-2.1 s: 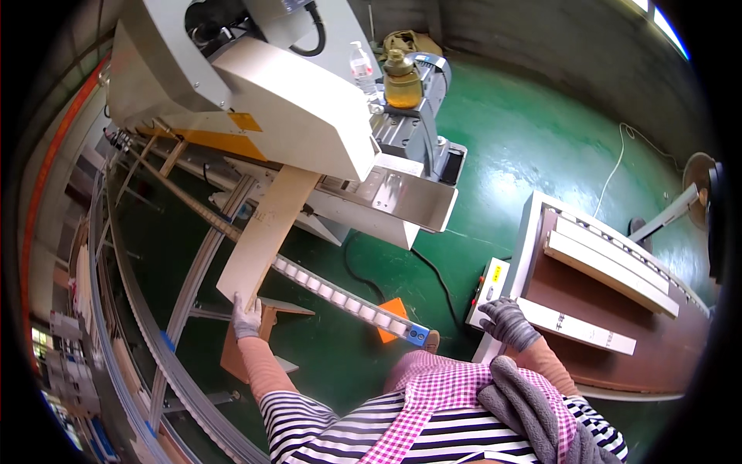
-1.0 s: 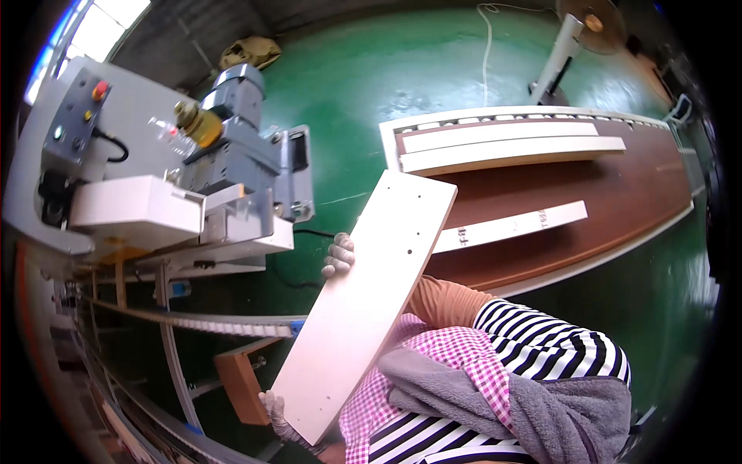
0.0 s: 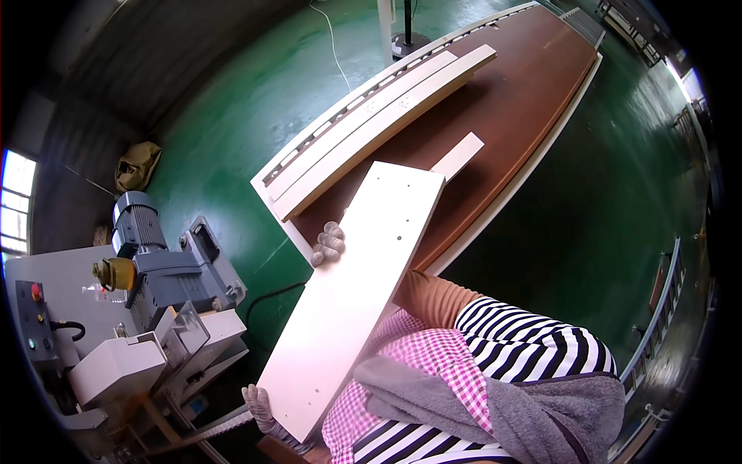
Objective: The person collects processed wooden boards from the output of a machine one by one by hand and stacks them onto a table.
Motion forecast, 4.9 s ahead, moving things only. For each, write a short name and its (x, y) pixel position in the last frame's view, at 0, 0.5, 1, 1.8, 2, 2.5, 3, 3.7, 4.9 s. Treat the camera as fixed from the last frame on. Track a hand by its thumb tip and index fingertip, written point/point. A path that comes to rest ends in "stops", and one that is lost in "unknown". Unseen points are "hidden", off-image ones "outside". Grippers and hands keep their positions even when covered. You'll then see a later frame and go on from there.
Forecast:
long wide pale board with drilled holes: (354, 296) (391, 209) (490, 127) (513, 71) (504, 54) (492, 44) stops
stack of short narrow pale slats: (456, 159) (456, 159) (456, 159) (413, 202) (411, 208) (402, 184) (410, 178) stops
short pale panel with print at both ends: (160, 422) (160, 422) (160, 422) (160, 422) (160, 422) (160, 422) (199, 375) (265, 340) (281, 317)
short pale panel with print at one end: hidden hidden hidden hidden hidden hidden (149, 420) (149, 420) (192, 403)
left hand: (279, 402)/(258, 392) (340, 314)/(335, 299) (465, 200)/(464, 197) (359, 242)/(367, 241) (356, 243)/(360, 247) (390, 211)/(381, 216) (202, 398)/(216, 383) (256, 386)/(249, 376) (216, 390)/(215, 385)
right hand: (353, 221)/(347, 242) (467, 178)/(438, 175) (502, 152)/(498, 146) (515, 84)/(520, 88) (501, 66)/(509, 70) (510, 76)/(514, 77) (501, 136)/(501, 130) (283, 335)/(274, 333) (317, 298)/(303, 296)

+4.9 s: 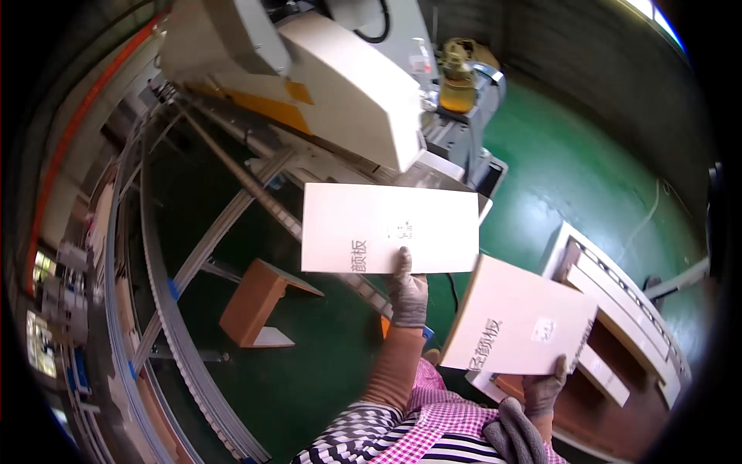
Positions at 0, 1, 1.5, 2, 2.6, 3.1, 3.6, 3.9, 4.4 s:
short pale panel with print at both ends: (522, 319) (622, 449) hidden hidden (673, 378) (671, 374) (669, 371) (669, 366) (672, 358)
left hand: (403, 252)/(397, 244) (635, 421)/(634, 420) unknown
right hand: (564, 356)/(550, 337) outside/(621, 451) unknown

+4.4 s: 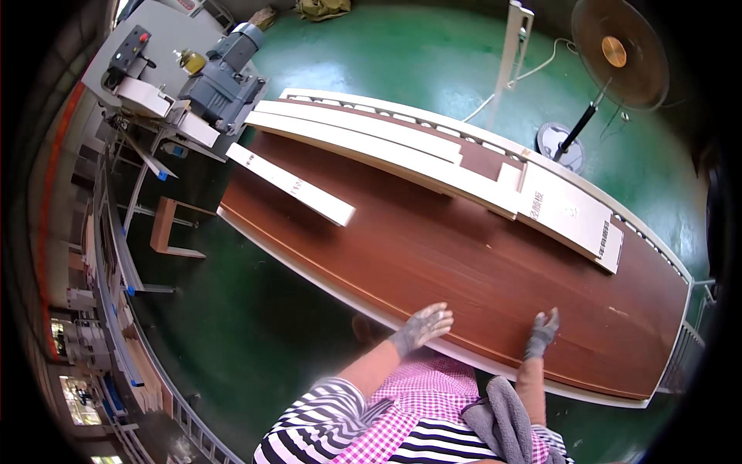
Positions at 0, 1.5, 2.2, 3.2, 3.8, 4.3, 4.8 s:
stack of short narrow pale slats: (290, 184) (298, 175) (309, 162) (329, 149) (342, 150) (340, 146) (316, 140)
left hand: (443, 310)/(447, 305) (239, 161)/(244, 169) (265, 148)/(269, 150) (116, 317)/(116, 328) (130, 328)/(138, 320) (194, 314)/(198, 314) (202, 323)/(211, 319)
right hand: (544, 314)/(556, 309) (338, 189)/(338, 193) (347, 174)/(347, 180) (358, 154)/(361, 162) (369, 155)/(373, 162) (364, 148)/(367, 154) (346, 158)/(362, 149)

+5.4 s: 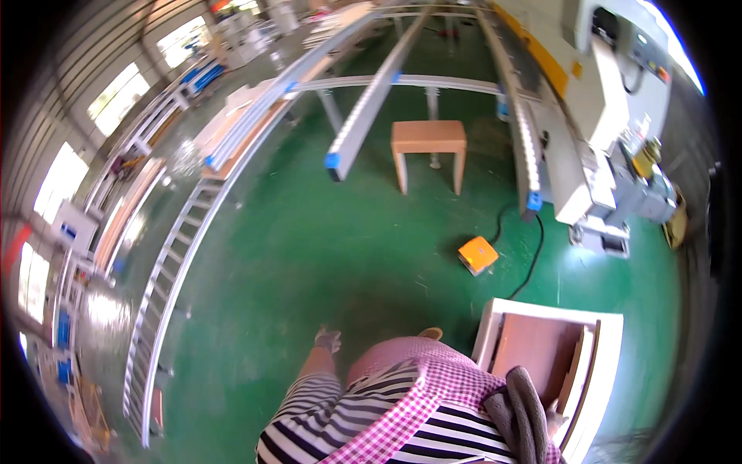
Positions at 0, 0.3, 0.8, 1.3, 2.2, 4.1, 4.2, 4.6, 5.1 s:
stack of short narrow pale slats: (574, 380) (571, 394) (571, 423) (562, 405) (567, 393) stops
left hand: (327, 328)/(335, 334) (350, 338)/(340, 329) (384, 285)/(382, 300) (362, 299)/(354, 283) (362, 352)/(362, 335) (341, 342)/(356, 341) (350, 337)/(351, 340) (347, 349)/(348, 349) (333, 296)/(336, 292)
right hand: (553, 403)/(567, 409) (545, 401)/(558, 403) (560, 407)/(554, 401) (553, 406)/(550, 400) (546, 375)/(539, 369) (524, 374)/(518, 367) (523, 372)/(517, 366) (516, 381)/(511, 375) (502, 319)/(500, 320)

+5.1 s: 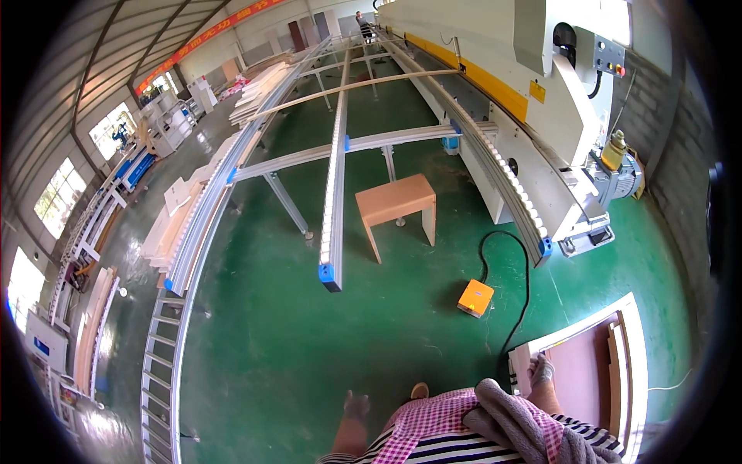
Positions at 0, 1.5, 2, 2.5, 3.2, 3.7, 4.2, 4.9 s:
very long narrow pale strip: (345, 87) (345, 87) (345, 87) (345, 87) (424, 167) (478, 166) (449, 207) (353, 259)
left hand: (365, 396)/(365, 391) (462, 367)/(519, 357) (578, 373)/(603, 374) (344, 221)/(338, 200) (299, 203)/(291, 177) (303, 219)/(298, 192) (286, 239)/(287, 209) (221, 289)/(220, 272)
right hand: (541, 356)/(539, 357) (502, 321)/(500, 323) (514, 367)/(513, 367) (487, 260)/(488, 253) (440, 390)/(450, 394) (412, 400)/(421, 399) (404, 400)/(414, 398) (378, 250)/(372, 246)

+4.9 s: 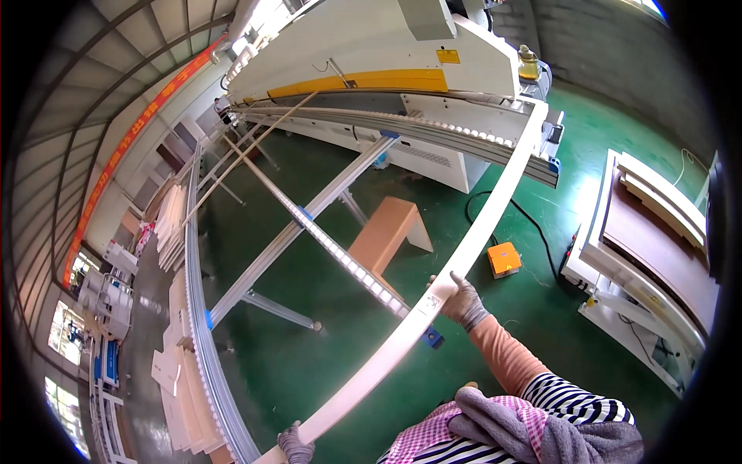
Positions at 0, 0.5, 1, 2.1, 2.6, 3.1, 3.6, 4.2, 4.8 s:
very long narrow pale strip: (431, 302) (582, 252) (691, 306) hidden hidden (696, 262) (682, 263) (672, 240) (672, 240)
left hand: (312, 438)/(296, 423) (292, 375)/(266, 346) (520, 284)/(544, 236) (648, 248)/(651, 226) (654, 242)/(657, 225) (621, 299)/(615, 283) (581, 308)/(566, 304) (464, 237)/(449, 221) (324, 300)/(295, 277)
right hand: (453, 273)/(439, 276) (643, 275)/(618, 231) (693, 305)/(691, 294) (698, 302)/(697, 313) (701, 290)/(703, 296) (686, 283)/(694, 274) (678, 285)/(684, 274) (603, 281)/(601, 278) (546, 270)/(543, 269)

